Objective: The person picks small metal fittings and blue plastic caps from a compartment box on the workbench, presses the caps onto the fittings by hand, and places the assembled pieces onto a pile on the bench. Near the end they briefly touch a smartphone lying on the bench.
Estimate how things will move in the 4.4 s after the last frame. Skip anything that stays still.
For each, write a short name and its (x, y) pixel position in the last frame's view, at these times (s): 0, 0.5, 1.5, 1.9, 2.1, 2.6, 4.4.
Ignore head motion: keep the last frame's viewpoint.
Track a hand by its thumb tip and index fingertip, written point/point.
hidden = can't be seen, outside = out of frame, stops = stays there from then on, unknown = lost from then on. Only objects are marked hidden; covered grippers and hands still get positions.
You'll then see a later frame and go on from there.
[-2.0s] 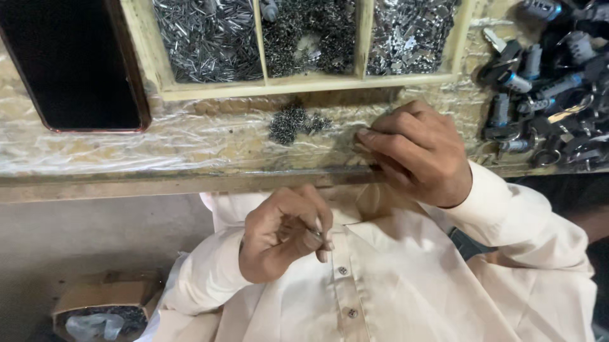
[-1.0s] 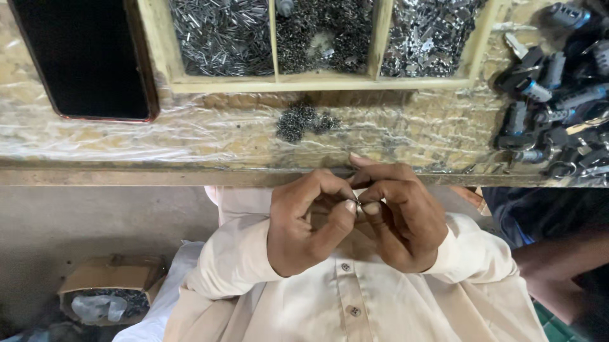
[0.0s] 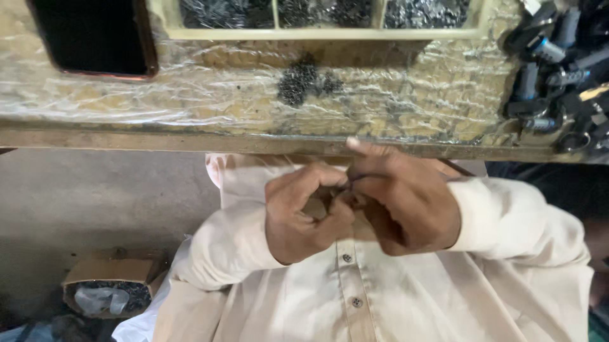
small metal fitting: (346, 190) (339, 182) (326, 167) (351, 176) (350, 181) (347, 185) hidden
left hand: (340, 201)/(339, 186) (328, 167)/(328, 156) (318, 172)/(323, 166) (342, 180)/(345, 175) (340, 184)/(344, 180) (337, 187)/(339, 179) (340, 148)/(344, 139)
right hand: (363, 192)/(358, 182) (308, 49)/(279, 19) (371, 176)/(375, 169) (369, 177)/(370, 174) (367, 182)/(367, 178) (365, 190)/(364, 182) outside

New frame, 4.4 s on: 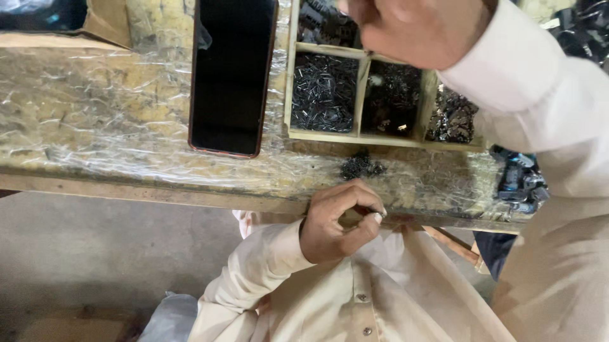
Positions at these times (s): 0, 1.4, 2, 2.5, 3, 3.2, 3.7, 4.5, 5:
grey lock cylinder: hidden (382, 269) (420, 250) (375, 218) (366, 227) (363, 231) hidden hidden hidden
blue cap: hidden hidden hidden hidden hidden (398, 236) (375, 239) (366, 263) (367, 262)
left hand: (372, 217)/(376, 211) (368, 270)/(361, 266) (418, 276)/(415, 243) (372, 225)/(370, 228) (363, 234)/(368, 230) (359, 234)/(357, 228) (365, 236)/(365, 231) (363, 262)/(351, 216) (380, 271)/(388, 264)
right hand: (373, 17)/(358, 13) (382, 277)/(384, 248) (388, 257)/(412, 237) unknown

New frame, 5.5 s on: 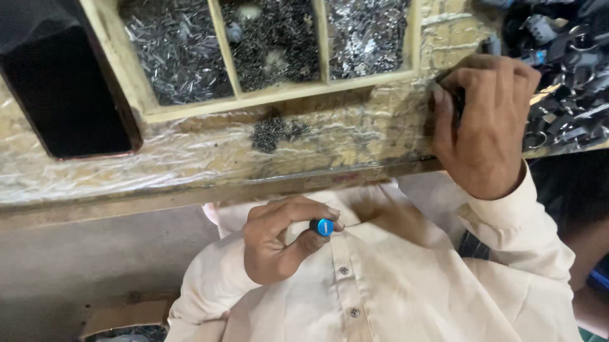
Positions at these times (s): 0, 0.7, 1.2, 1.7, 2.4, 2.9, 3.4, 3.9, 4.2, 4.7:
grey lock cylinder: (316, 226) (312, 208) hidden hidden hidden hidden hidden hidden hidden hidden
blue cap: (325, 227) (321, 206) (325, 210) hidden hidden hidden hidden hidden hidden hidden
black-headed keys on a ring: (417, 115) (355, 202) (356, 204) hidden hidden hidden hidden hidden hidden hidden
small metal fitting: hidden hidden hidden hidden hidden hidden (298, 217) (325, 213) (340, 210) (346, 216)
left hand: (326, 233)/(326, 215) (324, 206)/(322, 187) (326, 215)/(318, 193) (325, 214)/(296, 170) (327, 212)/(306, 179) (339, 237)/(330, 230) (299, 217)/(290, 209) (297, 212)/(302, 207) (332, 213)/(328, 205) (335, 221)/(336, 216)
right hand: (445, 95)/(456, 83) (370, 205)/(368, 192) (371, 206)/(371, 198) unknown

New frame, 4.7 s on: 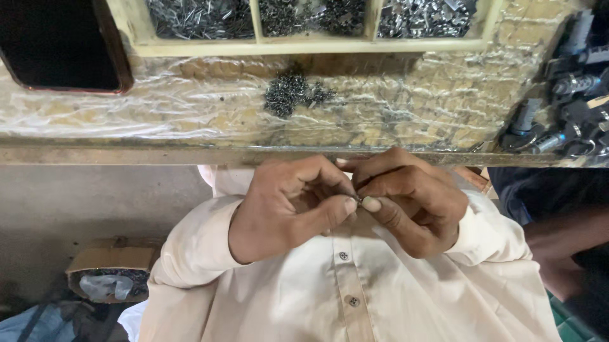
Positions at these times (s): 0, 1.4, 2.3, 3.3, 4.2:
small metal fitting: (359, 199) hidden (333, 168) (349, 188) (352, 194)
left hand: (346, 203)/(347, 198) (327, 160)/(329, 149) (325, 168)/(329, 162) (341, 193)/(343, 186) (340, 198)/(343, 191)
right hand: (371, 199)/(371, 192) (294, 24)/(272, 0) (350, 181)/(357, 177) (356, 186)/(361, 183) (368, 191)/(364, 195)

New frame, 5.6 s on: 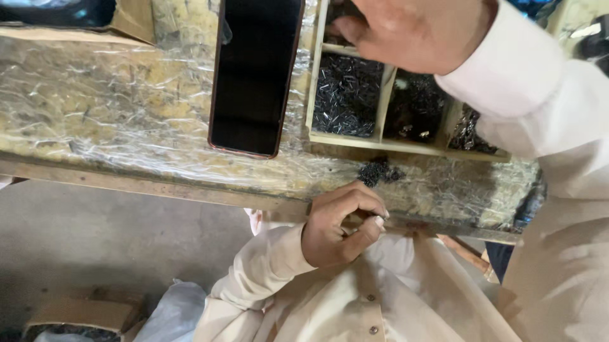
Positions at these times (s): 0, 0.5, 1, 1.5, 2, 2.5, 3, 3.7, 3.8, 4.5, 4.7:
small metal fitting: hidden (370, 238) (383, 257) hidden hidden hidden hidden hidden hidden hidden hidden
grey lock cylinder: hidden (386, 229) (387, 248) (388, 250) (383, 271) (387, 266) (373, 266) hidden hidden hidden (372, 275)
blue cap: hidden hidden hidden hidden hidden hidden hidden hidden hidden (520, 106) (429, 203)
left hand: (374, 221)/(377, 213) (364, 236)/(367, 236) (373, 254)/(377, 254) (371, 263)/(373, 260) (369, 274)/(362, 269) (375, 267)/(370, 258) (367, 260)/(374, 252) (390, 232)/(393, 229) (387, 234)/(392, 230) (375, 237)/(380, 234) (358, 278)/(358, 272)
right hand: (351, 23)/(342, 3) (383, 249)/(390, 230) (399, 251)/(394, 228) (394, 257)/(390, 225) (392, 277)/(372, 251) (400, 265)/(401, 253) (475, 195)/(474, 178) (523, 43)/(520, 39) (522, 54)/(518, 50) (515, 132)/(519, 128) (438, 220)/(447, 212)

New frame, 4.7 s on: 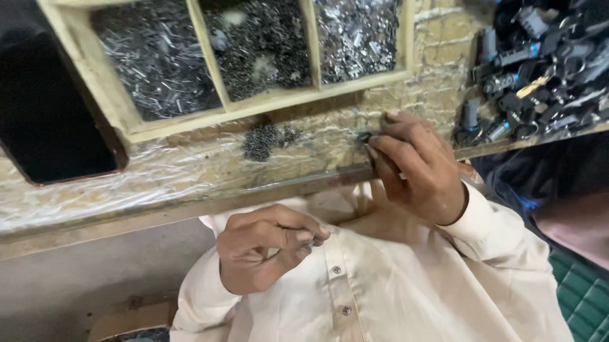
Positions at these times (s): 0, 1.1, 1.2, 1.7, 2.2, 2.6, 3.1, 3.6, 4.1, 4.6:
grey lock cylinder: (315, 241) hidden hidden hidden (300, 219) (299, 208) (298, 192) hidden hidden hidden
blue cap: (365, 139) (323, 211) (317, 213) (313, 216) (309, 219) (290, 195) (308, 192) (375, 189) hidden hidden
black-headed keys on a ring: hidden hidden hidden hidden hidden outside (352, 167) (351, 193) hidden hidden
left hand: (302, 250)/(297, 245) (310, 216)/(302, 208) (307, 214)/(296, 206) (330, 237)/(323, 200) (306, 223)/(303, 208) (292, 199)/(289, 182) (307, 195)/(298, 181) (320, 210)/(307, 184) (337, 227)/(274, 162) (323, 212)/(281, 159)
right hand: (381, 153)/(384, 143) (332, 219)/(329, 197) (329, 219)/(329, 195) (340, 227)/(340, 223) (542, 43)/(555, 15) outside (348, 180)/(355, 147) (331, 214)/(350, 191) unknown

